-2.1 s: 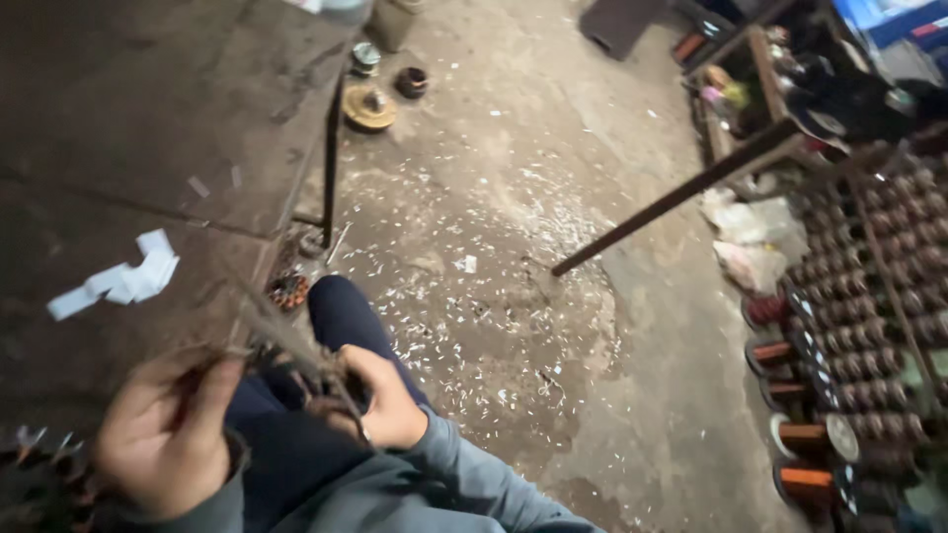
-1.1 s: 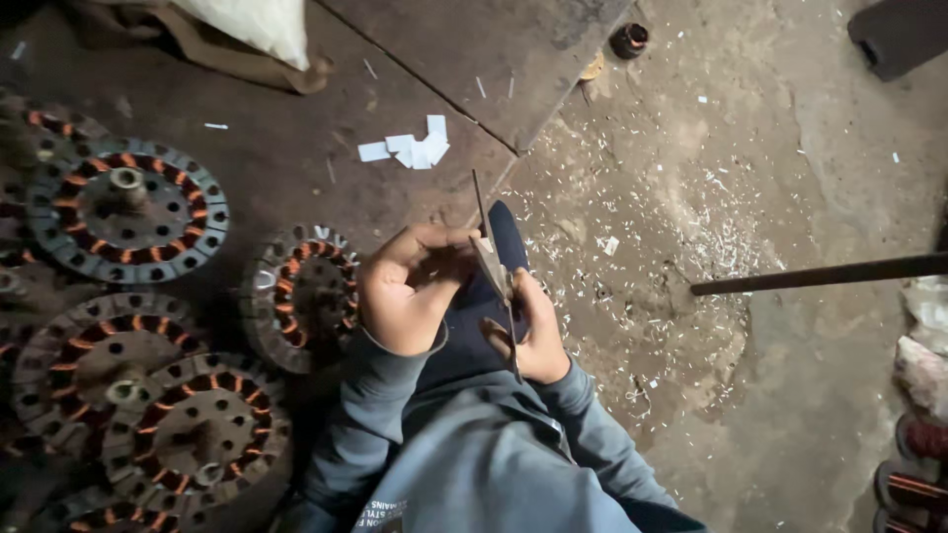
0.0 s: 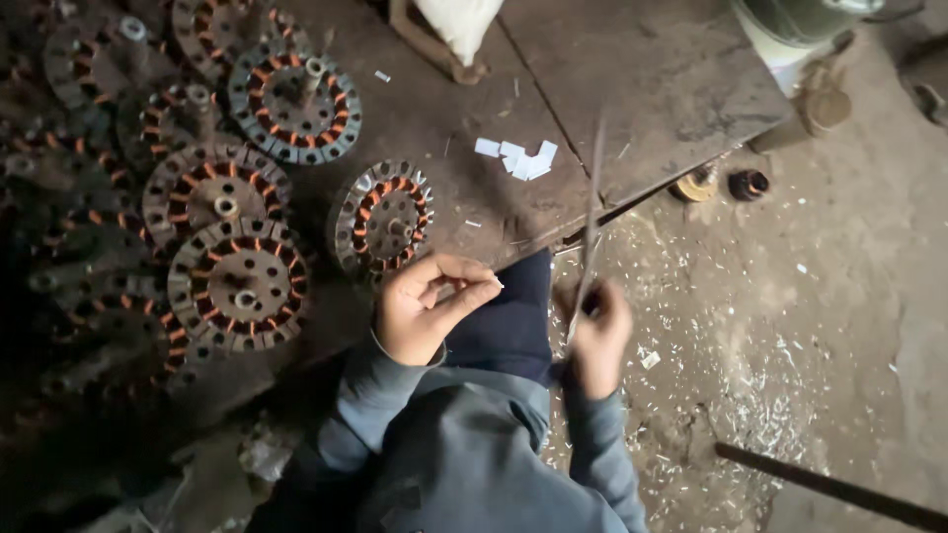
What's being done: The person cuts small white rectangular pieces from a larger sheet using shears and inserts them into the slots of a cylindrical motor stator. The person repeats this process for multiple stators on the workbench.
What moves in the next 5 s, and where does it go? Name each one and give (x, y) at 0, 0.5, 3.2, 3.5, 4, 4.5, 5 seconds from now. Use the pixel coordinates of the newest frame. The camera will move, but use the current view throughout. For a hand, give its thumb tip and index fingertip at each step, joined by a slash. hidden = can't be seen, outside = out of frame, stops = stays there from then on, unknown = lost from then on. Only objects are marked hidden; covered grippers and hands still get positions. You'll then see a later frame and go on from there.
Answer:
large metal shears: (590, 244) (588, 146) stops
copper-wound stator with white slot liners: (385, 222) (385, 222) (368, 265) (377, 282) (446, 266) (363, 230) (363, 230)
small white paper piece: (495, 283) (444, 273) hidden hidden hidden hidden hidden
left hand: (489, 293)/(483, 276) (435, 290)/(433, 263) unknown
right hand: (560, 293)/(573, 299) (529, 236)/(544, 218) (334, 251)/(324, 223) (380, 281)/(372, 240) (461, 276)/(465, 247) (510, 294)/(478, 307) (530, 258)/(512, 251)

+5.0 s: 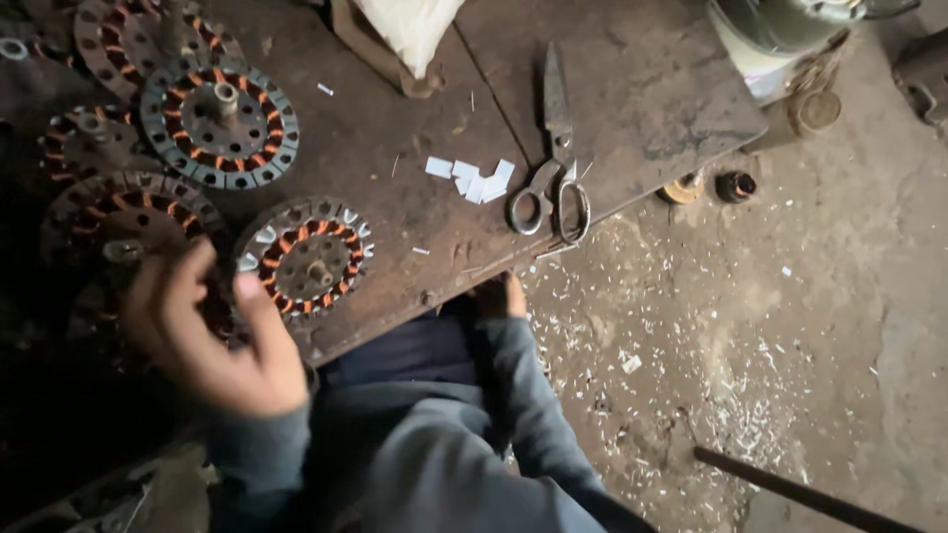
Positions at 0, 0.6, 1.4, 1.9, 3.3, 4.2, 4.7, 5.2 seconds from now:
large metal shears: (560, 151) (559, 161) (525, 307) (489, 327) (497, 331) (548, 314) (564, 154) (564, 154)
small white paper piece: hidden hidden hidden (454, 262) (478, 275) (474, 275) (455, 273) (429, 306)
left hand: (259, 277)/(241, 261) (474, 205)/(481, 180) (466, 291)/(478, 263) (451, 273)/(451, 250) (471, 284)/(476, 267) (472, 286)/(472, 273) (441, 285)/(445, 270) (415, 321)/(410, 325)
right hand: (507, 258)/(489, 249) (539, 227)/(569, 201) (509, 374)/(504, 364) (466, 361)/(493, 350) (480, 362)/(490, 349) (528, 326)/(543, 324) (506, 277)/(498, 257) (446, 316)/(440, 300)

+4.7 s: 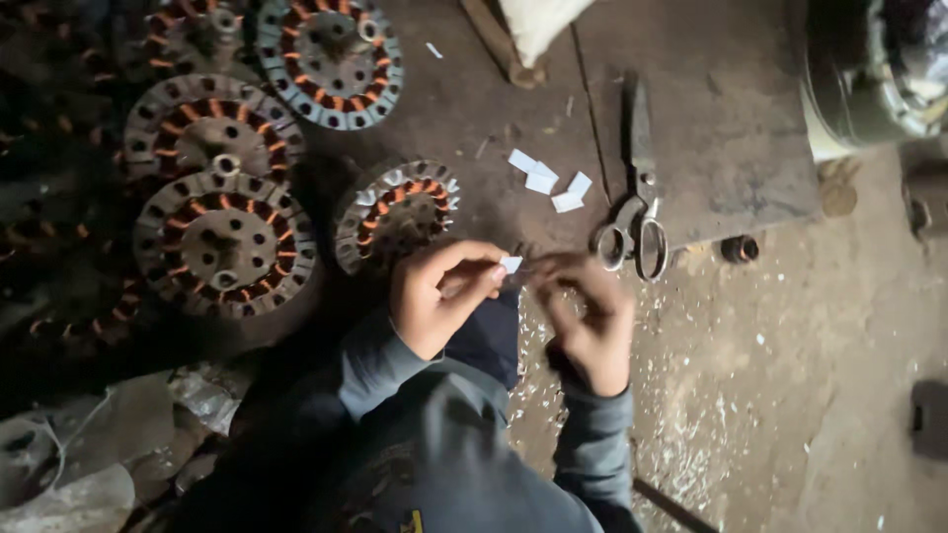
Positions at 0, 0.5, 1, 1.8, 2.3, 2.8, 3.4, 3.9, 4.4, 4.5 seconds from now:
copper-wound stator with white slot liners: (397, 216) (397, 216) (397, 216) (422, 214) (450, 271) (438, 276) (435, 279) (440, 304) (438, 273) (429, 239)
small white paper piece: (511, 265) (480, 290) (459, 285) (453, 184) (475, 283) (455, 289) (452, 291) hidden hidden hidden
left hand: (495, 273)/(502, 259) (465, 300)/(459, 302) (457, 298)/(443, 298) (447, 185)/(421, 153) (453, 286)/(444, 258) (444, 296)/(432, 253) (444, 297)/(427, 260) (452, 320)/(441, 285) (451, 289)/(437, 256) (444, 255)/(428, 222)
right hand: (555, 284)/(554, 262) (489, 304)/(489, 287) (471, 290)/(476, 288) (460, 192)/(464, 191) (486, 283)/(493, 277) (472, 291)/(490, 244) (460, 294)/(486, 260) (477, 313)/(504, 290) (476, 284)/(497, 252) (475, 260)/(490, 218)

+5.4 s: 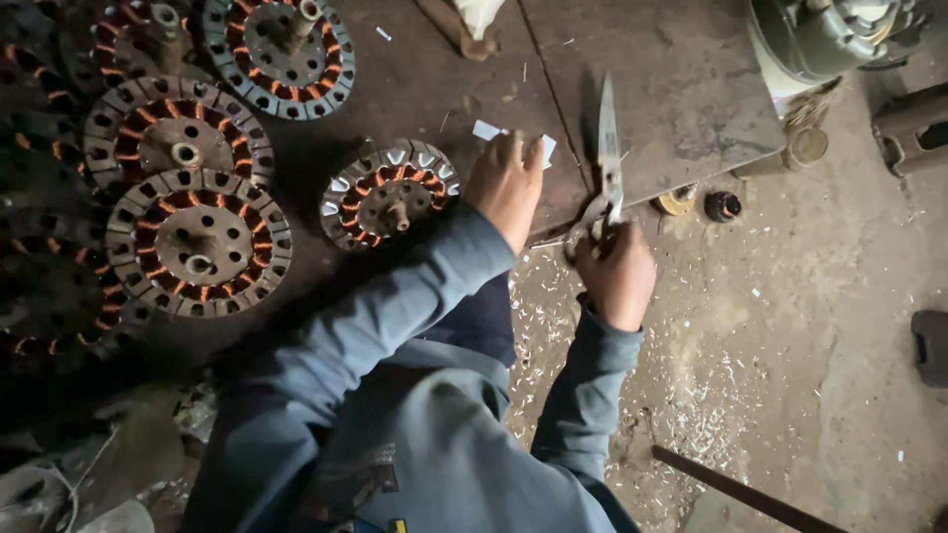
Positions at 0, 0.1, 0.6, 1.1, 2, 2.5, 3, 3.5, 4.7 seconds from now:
large metal shears: (609, 181) (613, 192) (558, 296) (529, 273) (537, 269) (633, 157) (623, 141) stops
small white paper piece: hidden hidden (566, 210) (536, 221) (527, 222) (522, 222) (496, 239) (442, 252) (414, 156)
left hand: (527, 171)/(536, 140) (527, 161)/(528, 138) (558, 213)/(558, 208) (511, 229)/(525, 212) (527, 249)/(534, 235) (508, 232)/(514, 217) (478, 251)/(483, 244) (438, 264)/(430, 269) (387, 174)/(373, 134)
right hand: (585, 238)/(606, 234) (577, 257)/(594, 256) (535, 339)/(524, 325) (493, 311)/(521, 305) (517, 324)/(532, 321) (615, 198)/(632, 211) (510, 252)/(512, 241) (452, 257)/(451, 253) (417, 169)/(431, 165)

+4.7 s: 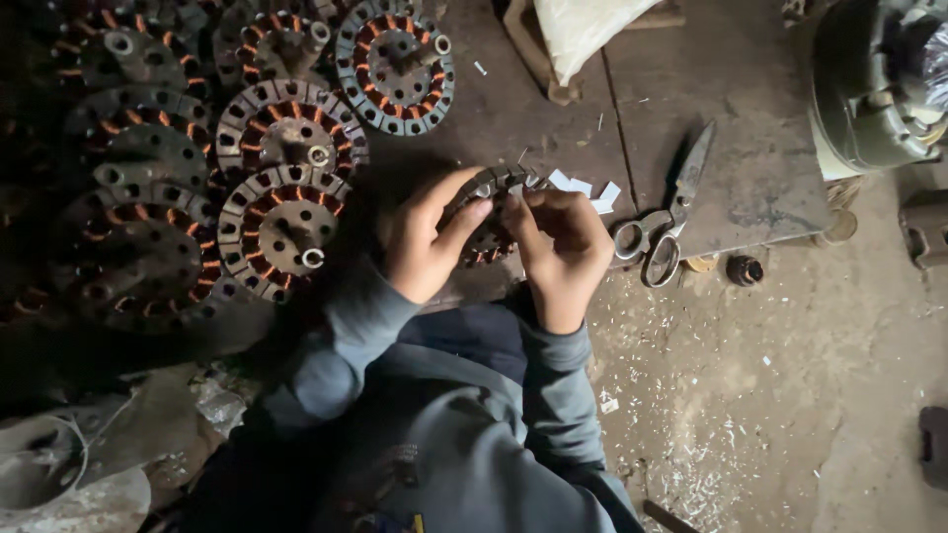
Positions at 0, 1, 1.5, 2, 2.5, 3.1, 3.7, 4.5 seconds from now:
copper-wound stator with white slot liners: (486, 212) (519, 228) (515, 223) (515, 227) (498, 229) (498, 245) (499, 256) (501, 261)
small white paper piece: (514, 192) (515, 226) (516, 243) (514, 249) (516, 233) hidden hidden hidden
left hand: (485, 203)/(479, 167) (505, 245)/(517, 206) (498, 239)/(515, 199) (498, 241)/(513, 203) (500, 249)/(498, 202) (501, 255)/(499, 217) (499, 279)/(506, 242) (506, 283)/(508, 247)
right hand: (515, 204)/(527, 202) (536, 248)/(554, 243) (535, 243)/(541, 236) (535, 252)/(537, 236) (515, 250)/(546, 210) (512, 255)/(534, 228) (518, 274)/(539, 256) (512, 288)/(537, 262)

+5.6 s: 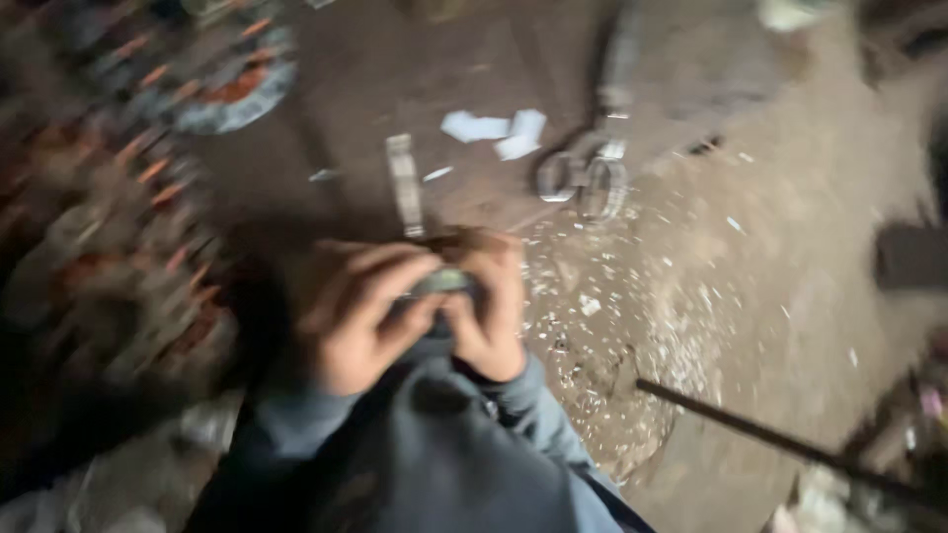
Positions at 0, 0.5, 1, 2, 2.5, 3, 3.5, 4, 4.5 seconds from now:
large metal shears: (610, 121) (610, 121) (610, 121) (605, 126) (565, 241) (485, 256) (489, 263) (497, 283) (609, 117)
copper-wound stator with white slot liners: (432, 275) (433, 267) (390, 258) (348, 227) stops
small white paper piece: hidden hidden hidden hidden hidden (488, 203) (503, 210) (490, 218) (526, 233)
left hand: (426, 297)/(415, 264) (417, 279)/(408, 251) (392, 271)/(367, 225) (508, 182)/(520, 123) (481, 255)/(499, 214) (474, 215)/(482, 192) (480, 223)/(484, 205) (491, 234)/(489, 217) (508, 240)/(510, 224)
right hand: (443, 292)/(455, 257) (489, 255)/(475, 242) (458, 246)/(459, 218) (569, 193)/(599, 185) (535, 293)/(528, 292) (458, 313)/(472, 286) (476, 310)/(491, 309) (487, 301)/(497, 301) (581, 191)/(603, 178)

